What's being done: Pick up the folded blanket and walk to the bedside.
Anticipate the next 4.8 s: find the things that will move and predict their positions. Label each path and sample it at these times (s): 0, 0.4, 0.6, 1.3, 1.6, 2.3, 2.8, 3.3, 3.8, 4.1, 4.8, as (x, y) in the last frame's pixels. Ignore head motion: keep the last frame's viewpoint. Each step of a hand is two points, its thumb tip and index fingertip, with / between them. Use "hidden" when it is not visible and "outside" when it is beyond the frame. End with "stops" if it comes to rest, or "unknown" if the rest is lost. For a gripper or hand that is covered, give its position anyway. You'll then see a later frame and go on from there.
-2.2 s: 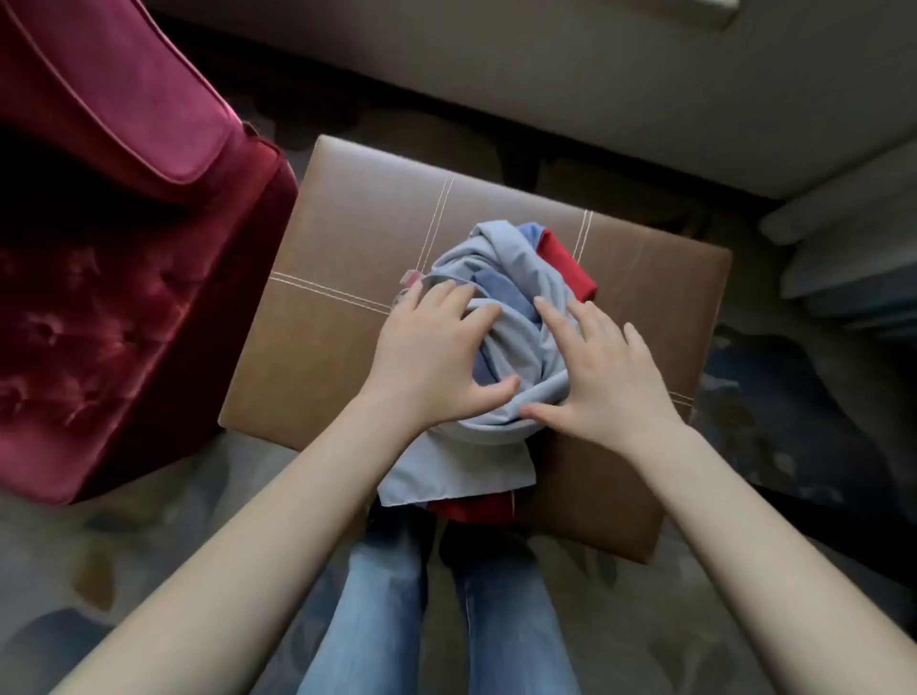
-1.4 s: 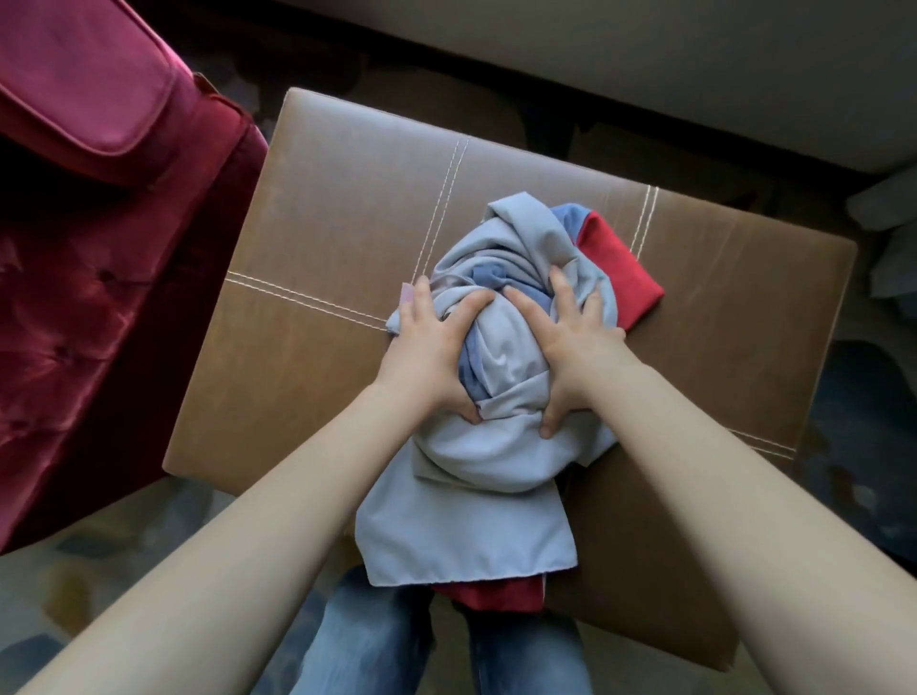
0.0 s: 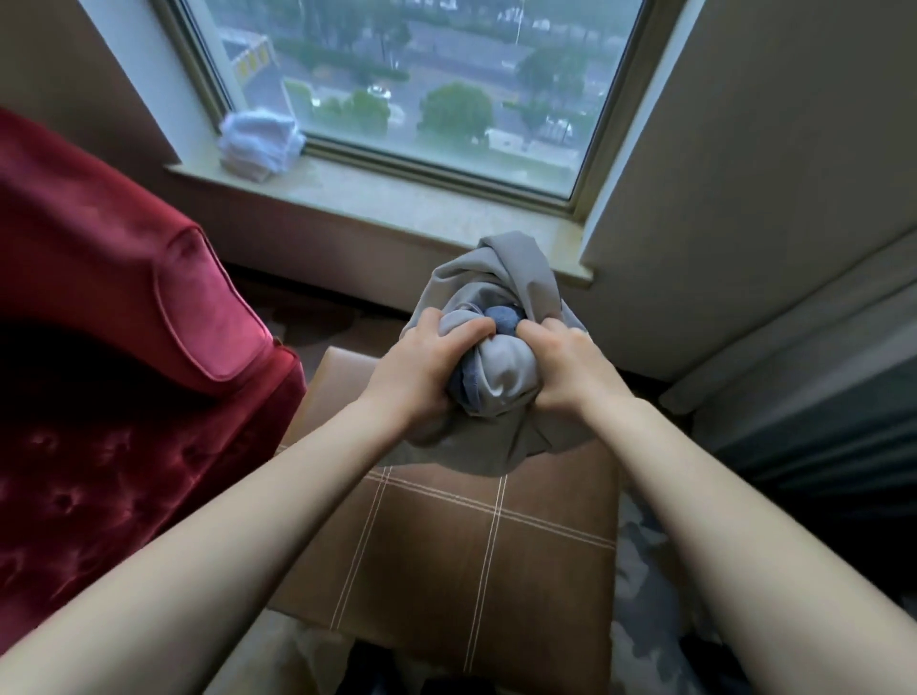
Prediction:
gray, blue and red blanket: (494, 358) (524, 243) (528, 158) hidden hidden hidden hidden hidden hidden hidden hidden
left hand: (469, 389)/(488, 325) (483, 270)/(522, 160) (473, 197)/(531, 35) unknown
right hand: (534, 385)/(525, 352) (573, 284)/(571, 216) (595, 212)/(593, 122) unknown

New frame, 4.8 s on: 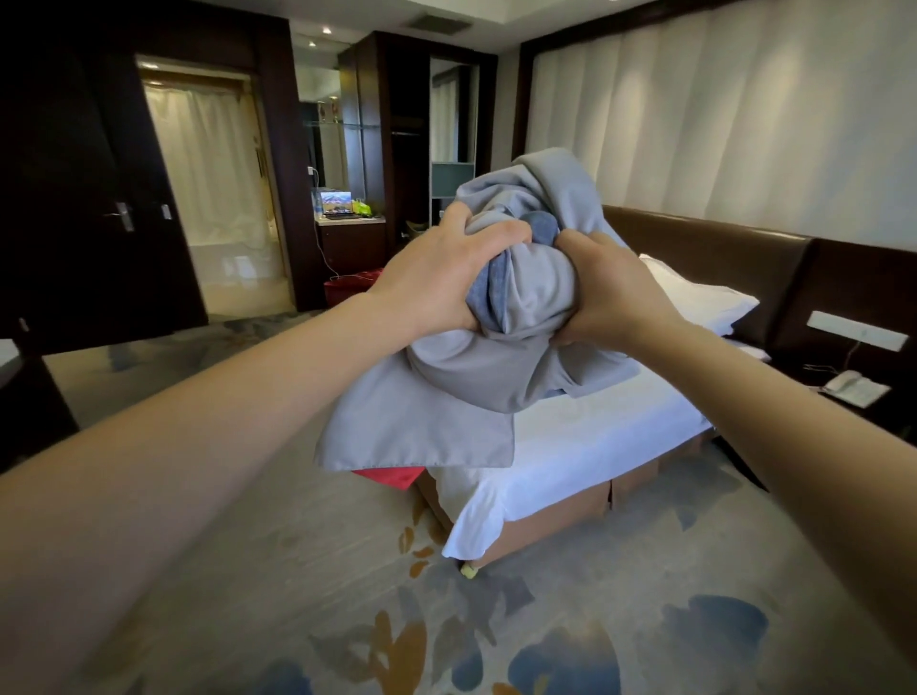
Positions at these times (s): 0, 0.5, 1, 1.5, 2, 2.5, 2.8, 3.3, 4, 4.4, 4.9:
gray, blue and red blanket: (509, 315) (446, 273) (417, 247) (422, 229) (426, 220) (417, 219) (413, 215) (417, 206) (409, 198) (410, 198) (424, 199)
left hand: (494, 314)/(522, 237) (433, 273)/(453, 216) (406, 246)/(423, 200) (413, 229)/(427, 189) (419, 220)/(431, 187) (409, 218)/(420, 191) (407, 214)/(417, 190) (413, 205)/(421, 184) (404, 196)/(412, 178) (405, 194)/(414, 179) (420, 196)/(428, 182)
right hand: (555, 344)/(552, 266) (479, 296)/(477, 237) (442, 265)/(444, 220) (443, 242)/(442, 205) (444, 232)/(444, 203) (430, 228)/(431, 204) (426, 224)/(428, 202) (429, 212)/(430, 191) (420, 203)/(422, 187) (420, 202)/(423, 187) (432, 202)/(436, 189)

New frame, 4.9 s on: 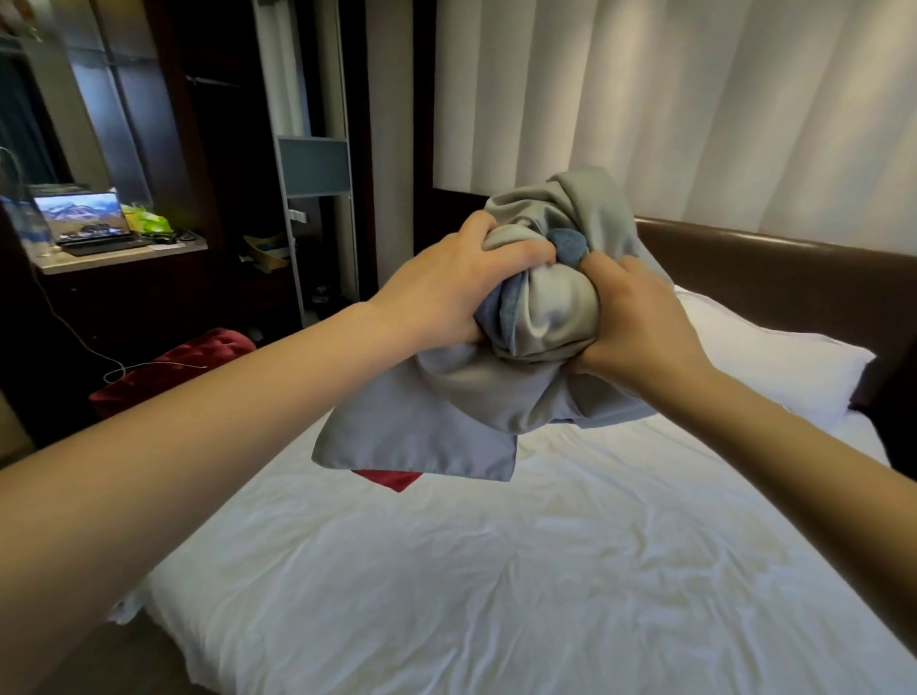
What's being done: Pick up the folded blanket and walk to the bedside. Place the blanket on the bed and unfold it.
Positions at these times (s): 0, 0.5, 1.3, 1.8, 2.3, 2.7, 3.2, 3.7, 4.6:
gray, blue and red blanket: (523, 332) (509, 339) (548, 467) (557, 554) (537, 606) (528, 618) (523, 622) (526, 627) (512, 602)
left hand: (498, 322)/(548, 255) (489, 329)/(532, 283) (531, 464)/(562, 440) (519, 551)/(555, 541) (529, 612)/(549, 601) (519, 641)/(545, 611) (531, 651)/(550, 608) (528, 653)/(549, 608) (439, 593)/(452, 590)
right hand: (570, 350)/(578, 286) (540, 356)/(554, 311) (565, 506)/(581, 476) (562, 599)/(574, 569) (557, 669)/(563, 632) (556, 684)/(563, 645) (552, 684)/(569, 626) (551, 682)/(568, 623) (471, 604)/(470, 573)

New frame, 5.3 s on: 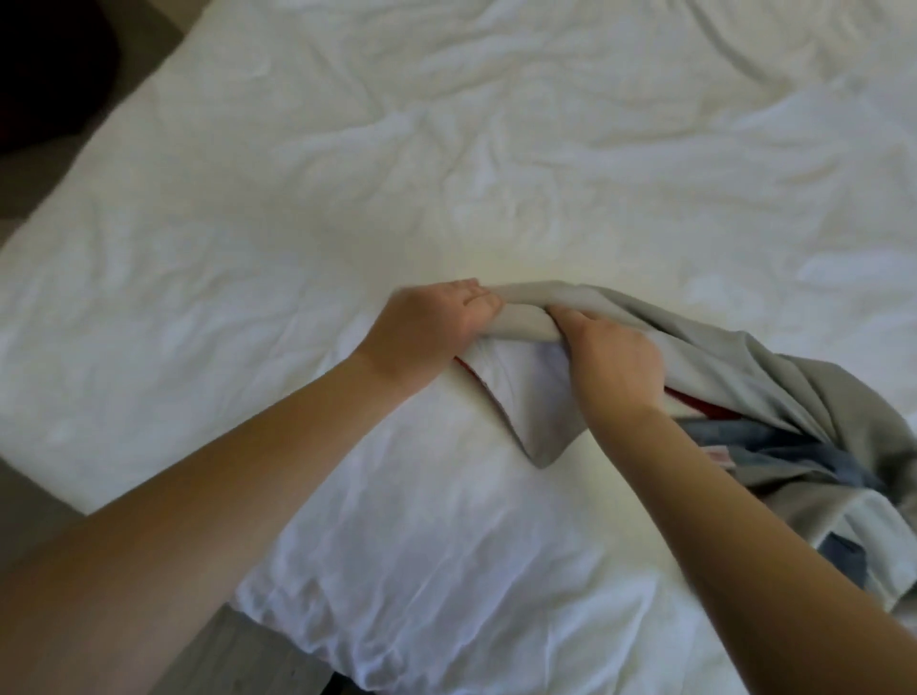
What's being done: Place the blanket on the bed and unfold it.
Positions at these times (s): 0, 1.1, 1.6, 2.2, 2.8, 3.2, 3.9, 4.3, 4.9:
gray, blue and red blanket: (731, 423) (808, 470) outside outside (912, 548) (908, 521) outside (903, 462) outside
left hand: (466, 311)/(485, 306) (803, 547)/(833, 483) outside outside outside outside outside outside outside
right hand: (580, 335)/(555, 300) (805, 573)/(845, 516) outside outside outside outside outside outside outside

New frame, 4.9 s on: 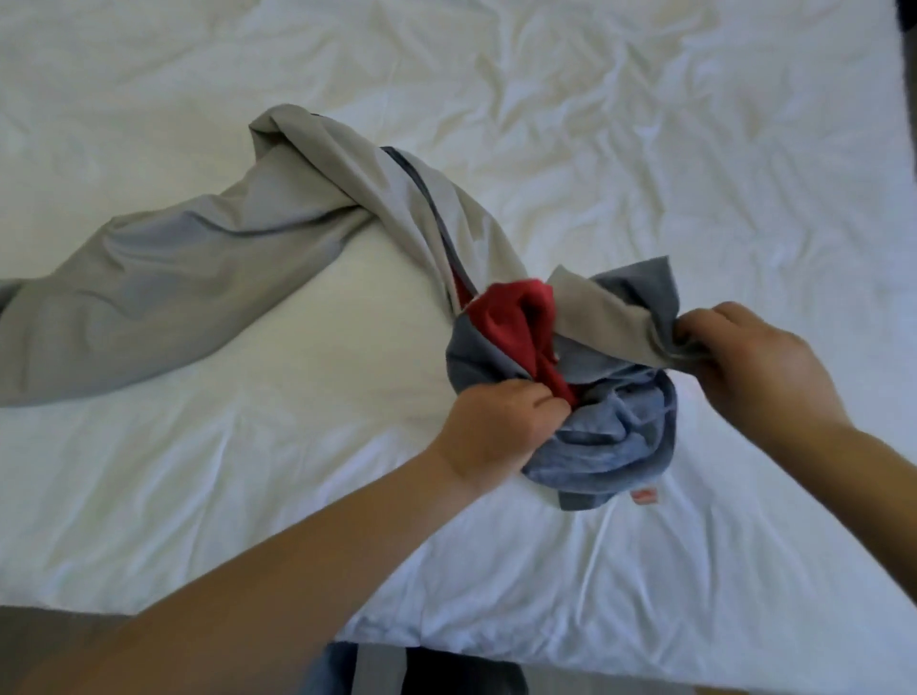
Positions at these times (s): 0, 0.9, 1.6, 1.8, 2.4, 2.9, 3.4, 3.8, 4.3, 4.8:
gray, blue and red blanket: (437, 279) (434, 292) (536, 325) (571, 345) (599, 349) (686, 402) (627, 384) (581, 349) (503, 258) (513, 272)
left hand: (540, 408)/(539, 426) (549, 341)/(593, 302) (648, 322)/(659, 308) (727, 362)/(734, 338) (775, 556)/(784, 553) outside (574, 422)/(593, 374) (529, 343)/(545, 343) (378, 216)/(390, 212) (558, 345)/(580, 321)
right hand: (694, 368)/(687, 344) (558, 462)/(539, 401) (785, 439)/(775, 445) (782, 451)/(772, 450) (840, 458)/(839, 461) outside (704, 455)/(730, 382) (733, 402)/(744, 378) (641, 266)/(675, 243) (594, 390)/(628, 337)

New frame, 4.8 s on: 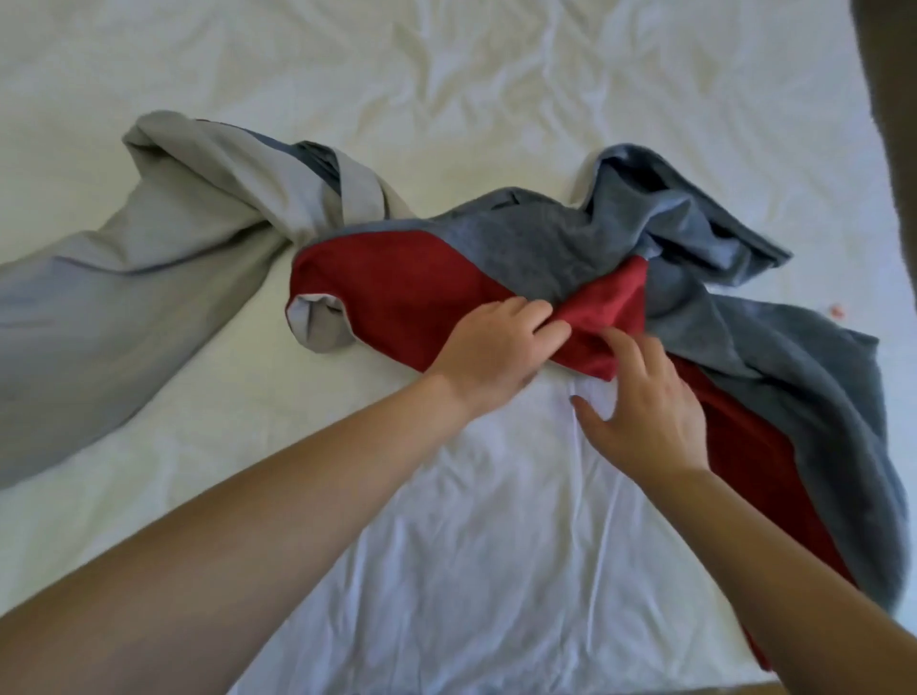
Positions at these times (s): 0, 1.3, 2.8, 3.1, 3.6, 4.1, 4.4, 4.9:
gray, blue and red blanket: (466, 279) (613, 344) (720, 381) (670, 365) (617, 362) (604, 360) (594, 360) (629, 402)
left hand: (527, 358)/(548, 326) (694, 488)/(713, 490) (781, 491)/(780, 460) (699, 439)/(692, 436) (645, 482)/(650, 477) (567, 455)/(579, 445) (541, 419)/(545, 409) (642, 567)/(637, 561)
right hand: (573, 401)/(603, 337) (772, 552)/(763, 547) (841, 537)/(841, 514) (824, 513)/(800, 494) (879, 603)/(844, 578) (746, 516)/(731, 487) (750, 511)/(738, 502) (771, 624)/(765, 606)

